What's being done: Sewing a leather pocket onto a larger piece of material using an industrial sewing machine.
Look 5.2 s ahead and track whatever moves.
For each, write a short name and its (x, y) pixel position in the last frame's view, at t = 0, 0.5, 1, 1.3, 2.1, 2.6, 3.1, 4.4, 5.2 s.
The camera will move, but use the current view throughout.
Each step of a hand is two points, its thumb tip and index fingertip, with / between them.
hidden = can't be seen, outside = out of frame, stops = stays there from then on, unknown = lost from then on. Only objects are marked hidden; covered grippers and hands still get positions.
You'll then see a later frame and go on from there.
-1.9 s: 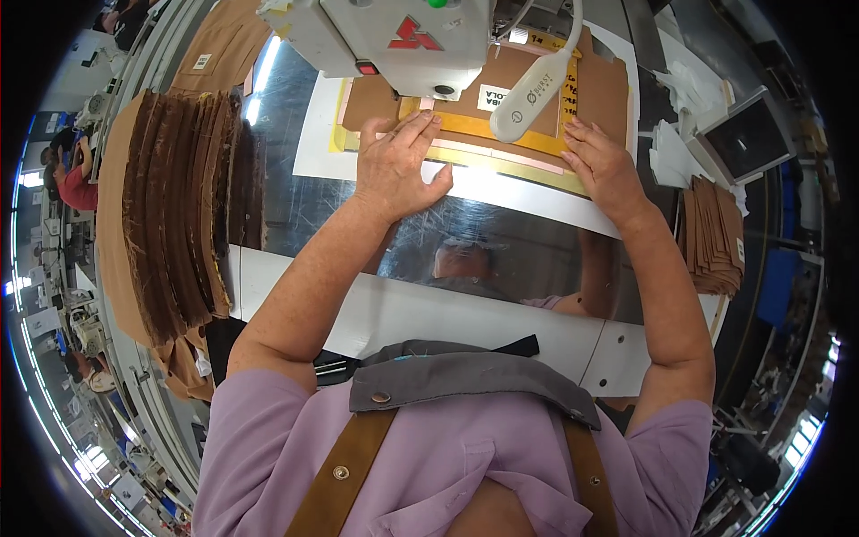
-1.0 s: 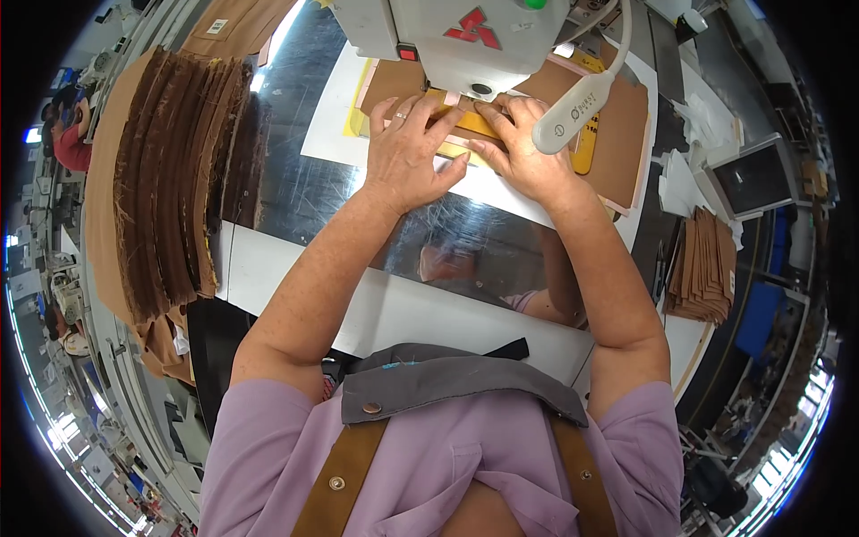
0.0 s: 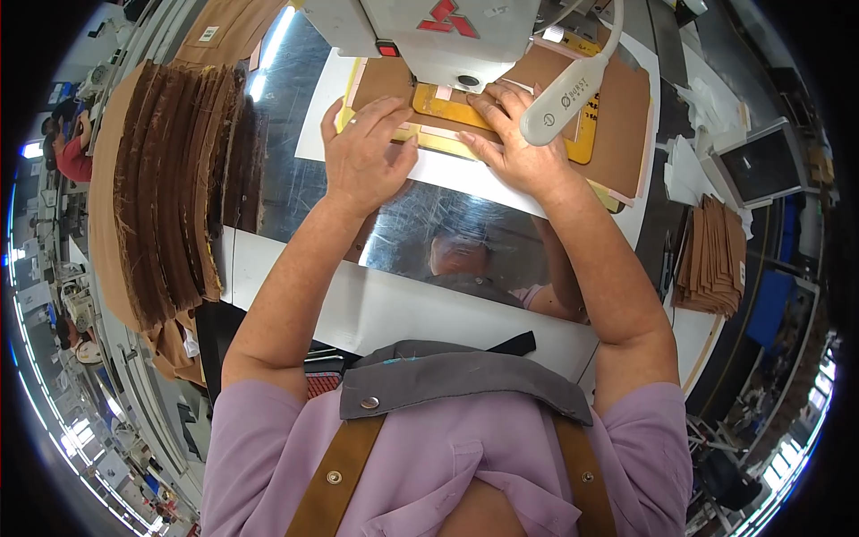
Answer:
brown panel with labeled pocket: (510, 102) (509, 99) (511, 97) (511, 94) (515, 99) (514, 99) (512, 100) (504, 124) (511, 128)
left hand: (406, 140)/(409, 116) (392, 163)/(384, 130) (390, 162)/(382, 130) (386, 159)/(378, 128) (382, 59)/(343, 8) (380, 51)/(344, 9) (375, 53)/(340, 11) (376, 69)/(328, 27) (403, 172)/(384, 131)
right hand: (463, 138)/(471, 99) (467, 135)/(474, 97) (468, 133)/(476, 96) (470, 134)/(478, 99) (481, 134)/(487, 100) (483, 133)/(490, 101) (482, 126)/(490, 97) (471, 166)/(476, 131) (478, 168)/(488, 128)

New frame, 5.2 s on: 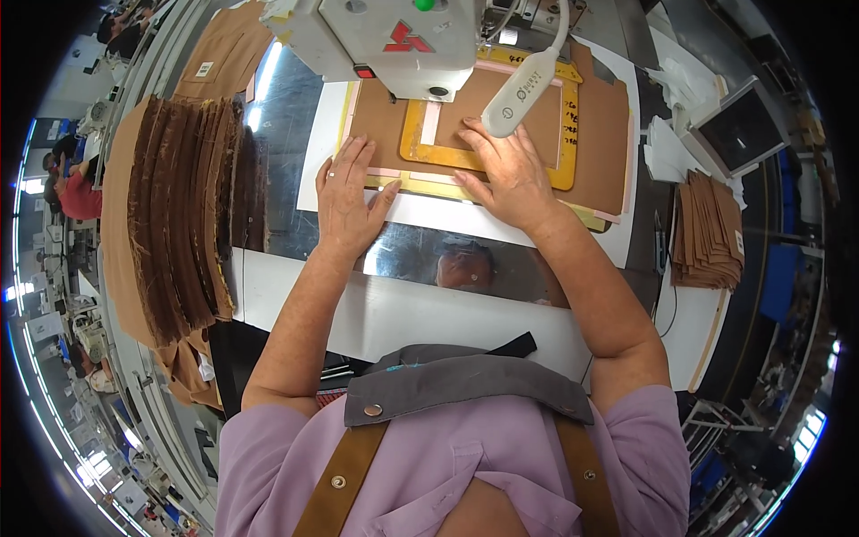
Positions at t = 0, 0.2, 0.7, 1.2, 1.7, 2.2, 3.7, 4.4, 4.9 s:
brown panel with labeled pocket: (489, 132) (487, 126) (489, 124) (489, 122) (488, 122) (490, 117) (489, 125) (490, 213) (485, 233)
right hand: (462, 173)/(467, 135) (516, 168)/(522, 134) (591, 181)/(609, 157) (591, 180)/(609, 155) (543, 104)/(551, 60) (479, 45)/(502, 15) (587, 170)/(592, 163) (584, 303)/(582, 298) (653, 235)/(663, 226)

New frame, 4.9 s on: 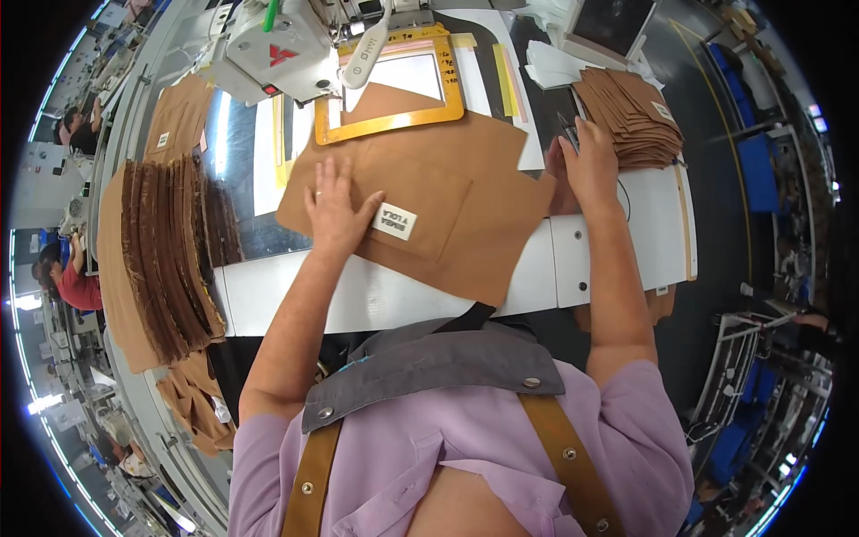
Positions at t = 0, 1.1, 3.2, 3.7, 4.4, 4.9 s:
brown panel with labeled pocket: (416, 192) (426, 245) (400, 227) (646, 236) (653, 215) (653, 215)
dark thread snips: (569, 134) (383, 172) (561, 157) stops
left hand: (371, 193)/(337, 163) (409, 236)/(397, 223) (315, 206)/(310, 199) (529, 285)/(547, 230) unknown
right hand: (567, 136)/(574, 126) (399, 173)/(400, 171) (512, 242)/(526, 251) (721, 210)/(726, 209) (604, 181)/(611, 166) (537, 152)/(538, 137)

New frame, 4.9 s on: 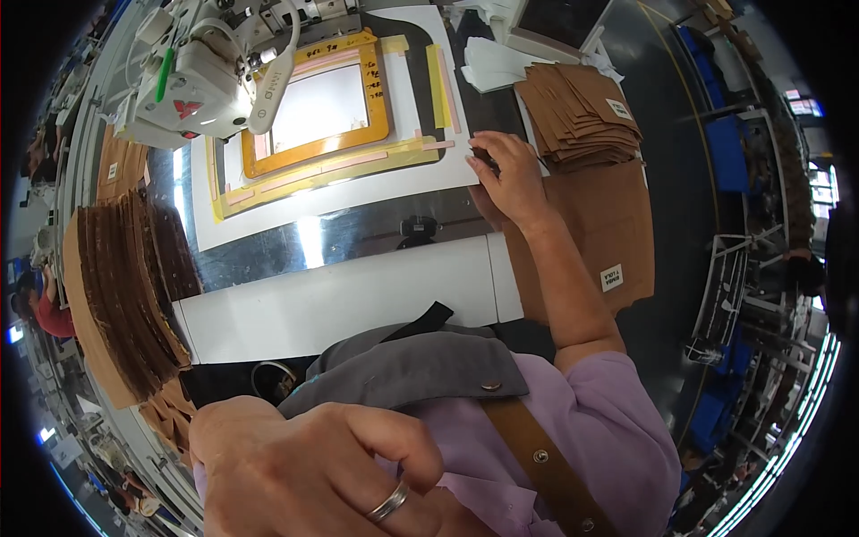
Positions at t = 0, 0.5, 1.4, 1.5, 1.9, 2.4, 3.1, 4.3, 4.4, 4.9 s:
translucent white strip: hidden hidden hidden hidden (494, 69) (494, 69) (492, 69) (452, 109) (453, 110) (412, 130)
right hand: (474, 161)/(475, 144) (507, 131)/(512, 117) (491, 76)/(492, 62) (496, 63)/(496, 50) (502, 57)/(498, 52) (505, 57)/(506, 43) (504, 62)/(505, 50) (451, 134)/(449, 130) (449, 143)/(447, 138) (397, 231)/(388, 179)

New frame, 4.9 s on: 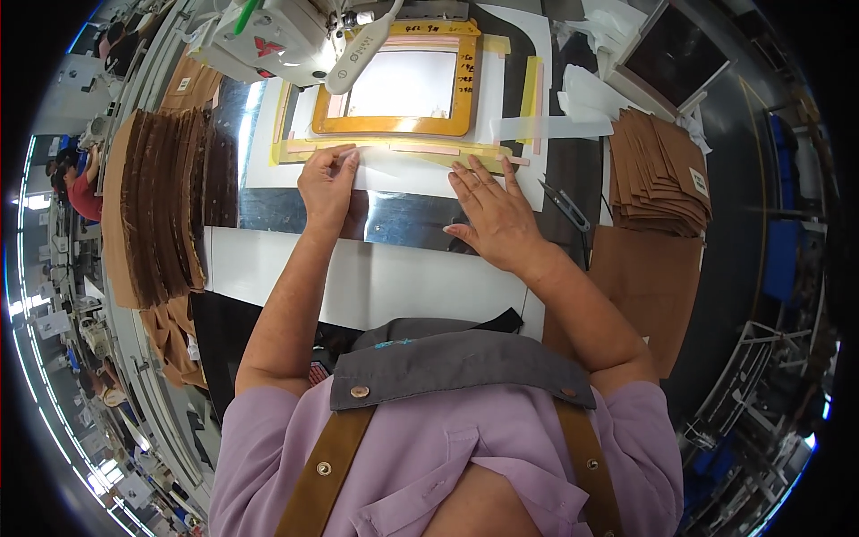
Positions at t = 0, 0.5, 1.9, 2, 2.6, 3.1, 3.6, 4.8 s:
translucent white strip: (490, 134) (469, 139) (461, 136) (459, 136) (463, 137) (463, 135) (441, 134) (476, 137)
left hand: (357, 158)/(349, 144) (390, 202)/(362, 145) (389, 176)/(358, 135) (383, 172)/(348, 134) (382, 173)/(347, 136) (382, 169)/(351, 134) (384, 165)/(355, 134) (387, 178)/(355, 135)
right hand: (445, 231)/(452, 176) (442, 242)/(449, 186) (419, 198)/(446, 140) (418, 199)/(445, 140) (421, 198)/(447, 141) (418, 197)/(447, 140) (423, 192)/(449, 135) (412, 181)/(453, 128)

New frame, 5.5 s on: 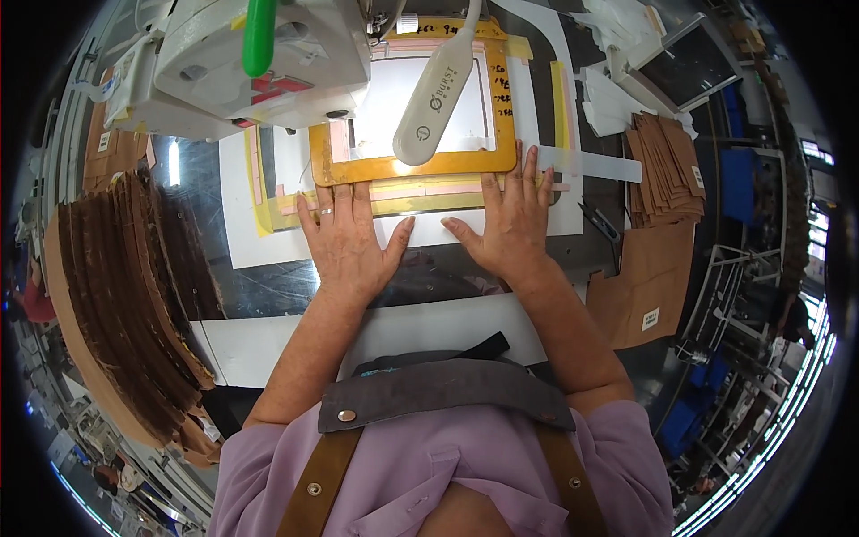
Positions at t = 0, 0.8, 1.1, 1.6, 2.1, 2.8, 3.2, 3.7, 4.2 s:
translucent white strip: (497, 160) (467, 159) (456, 160) (466, 154) (466, 167) (451, 159) (448, 168) (507, 189) (507, 189)
plain brown panel: (77, 329) (77, 329) (77, 329) (77, 329) (77, 329) (77, 329) (77, 329) (77, 329) (96, 337)
left hand: (409, 220)/(357, 175) (413, 216)/(353, 175) (413, 216)/(354, 173) (409, 214)/(354, 174) (404, 214)/(350, 179) (404, 207)/(352, 170) (360, 215)/(309, 169) (110, 335)/(107, 343) (87, 345)/(85, 341)
right hand: (444, 223)/(489, 160) (420, 151)/(424, 139) (364, 156)/(393, 125) (411, 144)/(427, 105) (478, 150)/(460, 98) (425, 155)/(433, 135) (415, 171)/(435, 143) (463, 247)/(461, 213) (459, 281)/(453, 260)

